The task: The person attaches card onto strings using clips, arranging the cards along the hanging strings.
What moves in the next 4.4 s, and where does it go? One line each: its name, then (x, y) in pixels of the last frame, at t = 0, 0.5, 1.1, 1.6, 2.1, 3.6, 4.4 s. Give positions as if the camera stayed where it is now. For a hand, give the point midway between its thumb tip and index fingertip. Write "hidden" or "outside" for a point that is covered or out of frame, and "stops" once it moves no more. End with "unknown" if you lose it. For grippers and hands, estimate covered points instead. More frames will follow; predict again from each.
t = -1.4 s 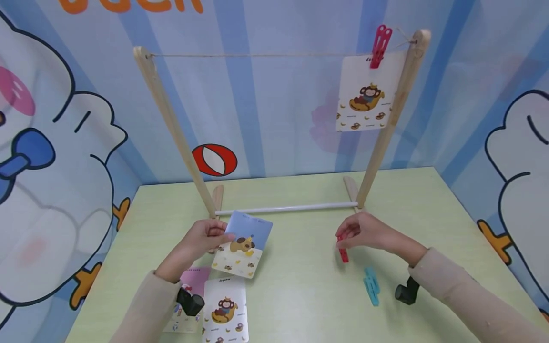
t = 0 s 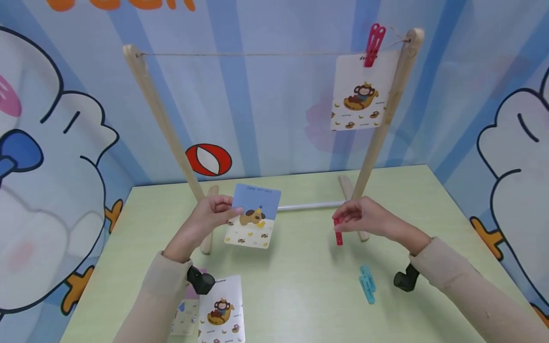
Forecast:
blue and cream dog card: (253, 216) (257, 207) (261, 195) (268, 182) (273, 175) (287, 149) (296, 130)
red clothespin: (338, 232) (338, 228) (338, 221) (338, 216) (338, 210) (345, 178) (350, 152)
left hand: (243, 206) (247, 198) (249, 188) (255, 176) (259, 168) (271, 145) (277, 127)
right hand: (330, 220) (329, 217) (330, 212) (331, 206) (331, 201) (339, 172) (347, 146)

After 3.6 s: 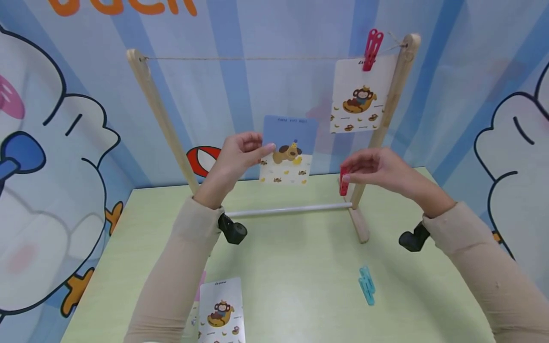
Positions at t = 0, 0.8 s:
blue and cream dog card: (287, 151) (296, 133)
red clothespin: (344, 180) (350, 154)
left hand: (272, 147) (277, 129)
right hand: (339, 174) (346, 148)

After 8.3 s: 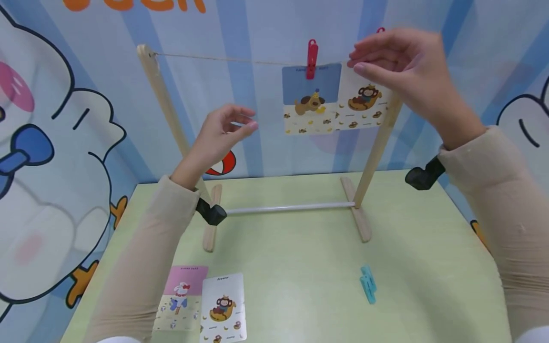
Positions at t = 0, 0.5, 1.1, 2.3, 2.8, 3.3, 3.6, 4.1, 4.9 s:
left hand: (256, 125) (249, 145) (239, 171) (225, 205) (225, 215) (224, 229) (224, 240) (219, 252) (220, 269)
right hand: (351, 70) (350, 99) (353, 127) (355, 168) (356, 181) (358, 196) (361, 205) (363, 218) (359, 246)

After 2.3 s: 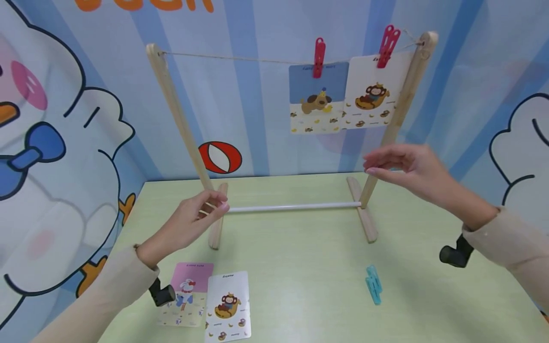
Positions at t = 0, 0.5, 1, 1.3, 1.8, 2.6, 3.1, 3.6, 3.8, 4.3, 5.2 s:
left hand: (230, 203) (231, 213) (229, 227) (230, 238) (225, 249) (225, 266) (226, 275) stops
right hand: (361, 168) (362, 181) (365, 196) (367, 205) (369, 218) (365, 247) (364, 257) (362, 261) (362, 261) (363, 261) (365, 256)

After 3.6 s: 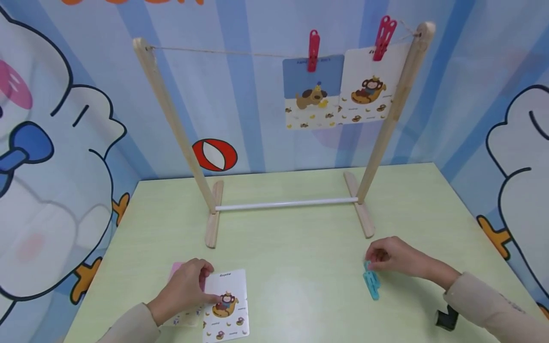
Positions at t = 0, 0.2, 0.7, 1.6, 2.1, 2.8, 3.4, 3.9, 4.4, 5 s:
white monkey card: (226, 304) (226, 304) (226, 304) (226, 304) (226, 303) (224, 302) (222, 298) (223, 294) (225, 288) (223, 276)
turquoise clothespin: (373, 274) (373, 275) (373, 275) (376, 273) (375, 270) (375, 268) (375, 264) (376, 262) (376, 258) (375, 252)
left hand: (223, 276) (223, 276) (222, 277) (221, 277) (221, 276) (220, 273) (219, 269) (218, 267) (220, 263) (217, 255)
right hand: (360, 257) (359, 257) (360, 257) (362, 252) (363, 251) (363, 249) (363, 244) (366, 243) stops

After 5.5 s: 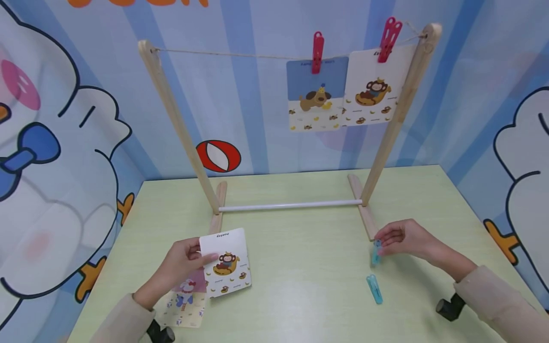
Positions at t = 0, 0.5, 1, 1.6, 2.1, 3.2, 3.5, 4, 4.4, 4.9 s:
white monkey card: (226, 262) (227, 250) (227, 236) (230, 225) (232, 214) (239, 190) (242, 178) (245, 168) (249, 157) (252, 148)
turquoise clothespin: (377, 252) (373, 248) (367, 240) (363, 235) (357, 226) (343, 207) (339, 201) (336, 191) (330, 182) (325, 169)
left hand: (221, 244) (221, 234) (220, 220) (223, 210) (224, 200) (230, 178) (232, 169) (235, 159) (238, 148) (241, 140)
right hand: (369, 239) (366, 235) (360, 228) (356, 223) (350, 216) (338, 199) (335, 194) (332, 184) (327, 177) (323, 166)

